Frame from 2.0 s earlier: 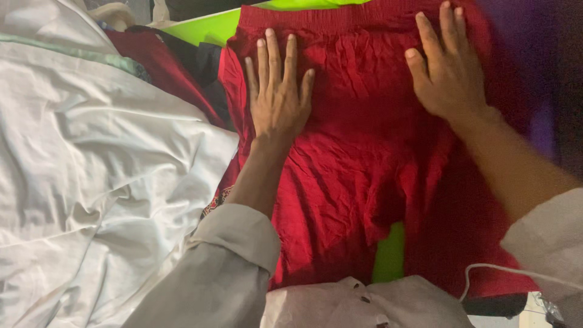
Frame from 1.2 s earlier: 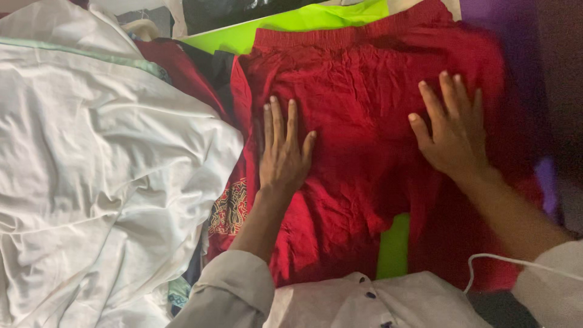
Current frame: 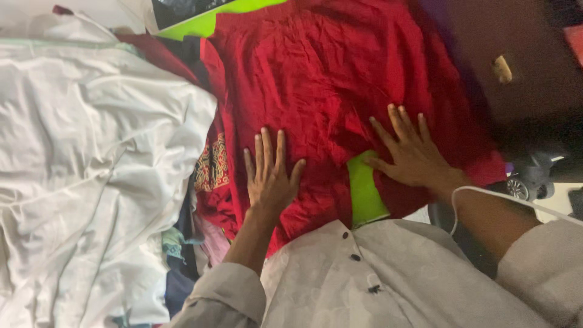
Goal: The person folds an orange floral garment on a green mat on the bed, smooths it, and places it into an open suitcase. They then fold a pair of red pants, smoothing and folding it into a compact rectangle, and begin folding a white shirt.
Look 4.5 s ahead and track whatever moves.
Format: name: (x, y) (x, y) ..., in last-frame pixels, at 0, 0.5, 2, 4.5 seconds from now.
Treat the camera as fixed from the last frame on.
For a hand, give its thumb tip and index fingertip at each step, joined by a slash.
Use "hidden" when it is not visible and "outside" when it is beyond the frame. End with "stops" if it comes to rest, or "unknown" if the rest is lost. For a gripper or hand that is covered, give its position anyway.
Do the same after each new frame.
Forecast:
left hand: (305, 162)/(279, 129) (307, 179)/(278, 149) (288, 211)/(238, 171) (298, 97)/(255, 68)
right hand: (364, 161)/(372, 115) (376, 185)/(373, 146) (396, 197)/(400, 133) (355, 56)/(366, 35)

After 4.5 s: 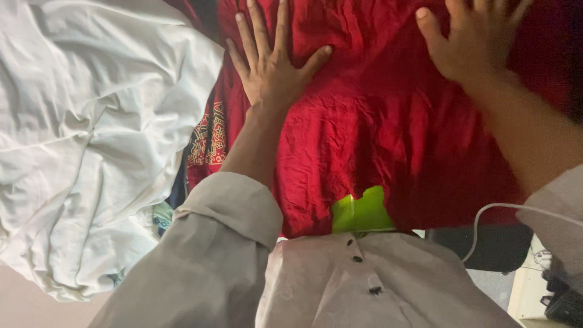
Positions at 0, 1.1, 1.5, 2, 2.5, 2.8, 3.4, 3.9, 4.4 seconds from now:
red pants: (373, 105) (373, 105) (373, 105) (373, 105) (373, 105) (373, 105) (373, 105) (376, 90) (378, 87)
left hand: (331, 55)/outside (320, 94)/(286, 47) (324, 135)/(290, 95) (328, 143)/(304, 105) (349, 188)/(335, 141) (330, 205)/(314, 147) (322, 216)/(306, 183) (292, 215)/(297, 196) (301, 222)/(303, 216)
right hand: (426, 9)/outside (417, 33)/outside (409, 96)/(437, 42) (387, 156)/(411, 96) (386, 190)/(408, 132) (387, 196)/(408, 136) (385, 218)/(409, 167) (415, 209)/(419, 178) (416, 213)/(409, 189)

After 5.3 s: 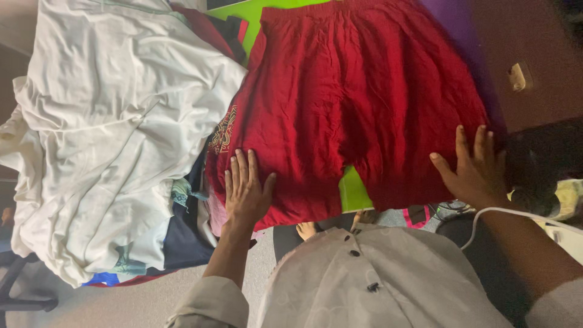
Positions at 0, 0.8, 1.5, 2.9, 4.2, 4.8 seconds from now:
red pants: (351, 111) (351, 111) (356, 121) (356, 133) (355, 129) (356, 127)
left hand: (275, 174)/(246, 149) (281, 119)/(254, 92) (269, 35)/(247, 26) (335, 9)/(332, 17) (337, 4)/(332, 8) (340, 8)/(341, 1)
right hand: (433, 156)/(464, 126) (413, 106)/(430, 92) (406, 14)/outside (344, 6)/(349, 2) outside/(346, 2) outside

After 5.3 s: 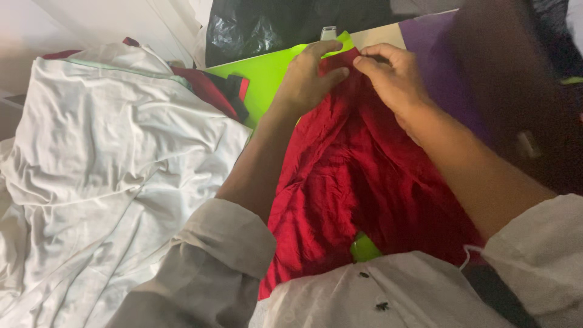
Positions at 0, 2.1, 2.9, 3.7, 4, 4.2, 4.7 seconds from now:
red pants: (355, 173) (389, 197) (387, 229) (391, 324) (405, 306) (416, 293) (431, 248)
left hand: (346, 72)/(337, 43) (349, 69)/(331, 34) (347, 170)/(330, 129) outside/(375, 283) outside/(386, 251) (422, 312)/(407, 245) (405, 233)/(418, 187)
right hand: (357, 62)/(355, 58) (463, 50)/(465, 41) (460, 110)/(459, 100) (424, 255)/(408, 225) (462, 234)/(449, 206) (487, 224)/(477, 199) (517, 153)/(523, 130)

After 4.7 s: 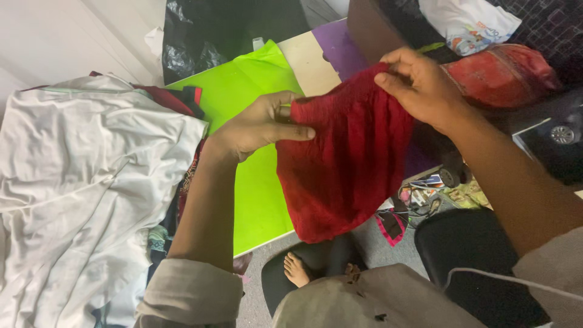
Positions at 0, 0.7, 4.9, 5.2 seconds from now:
red pants: (344, 159) (323, 119) (279, 77) (286, 90)
left hand: (309, 135)/(316, 109) (288, 28)/(270, 23) outside (226, 35)/(223, 21)
right hand: (380, 80)/(381, 65) outside outside (304, 0)/outside

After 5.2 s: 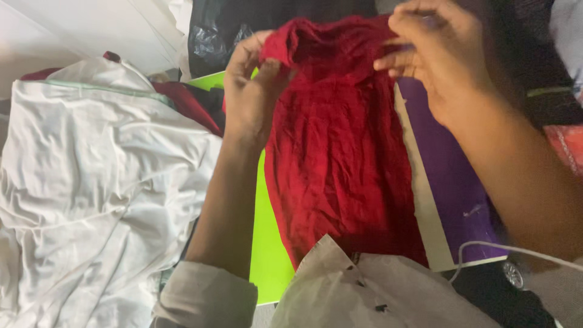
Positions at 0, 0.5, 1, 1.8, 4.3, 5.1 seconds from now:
red pants: (342, 146) (343, 187) (344, 196) (342, 192) (331, 156) (331, 156)
left hand: (275, 58)/(273, 38) (299, 202)/(298, 187) (313, 222)/(294, 206) (316, 229)/(289, 214) (295, 91)/(274, 74) (267, 93)/(239, 79)
right hand: (398, 29)/(398, 21) (392, 187)/(392, 169) (385, 212)/(394, 201) (379, 220)/(381, 208) unknown

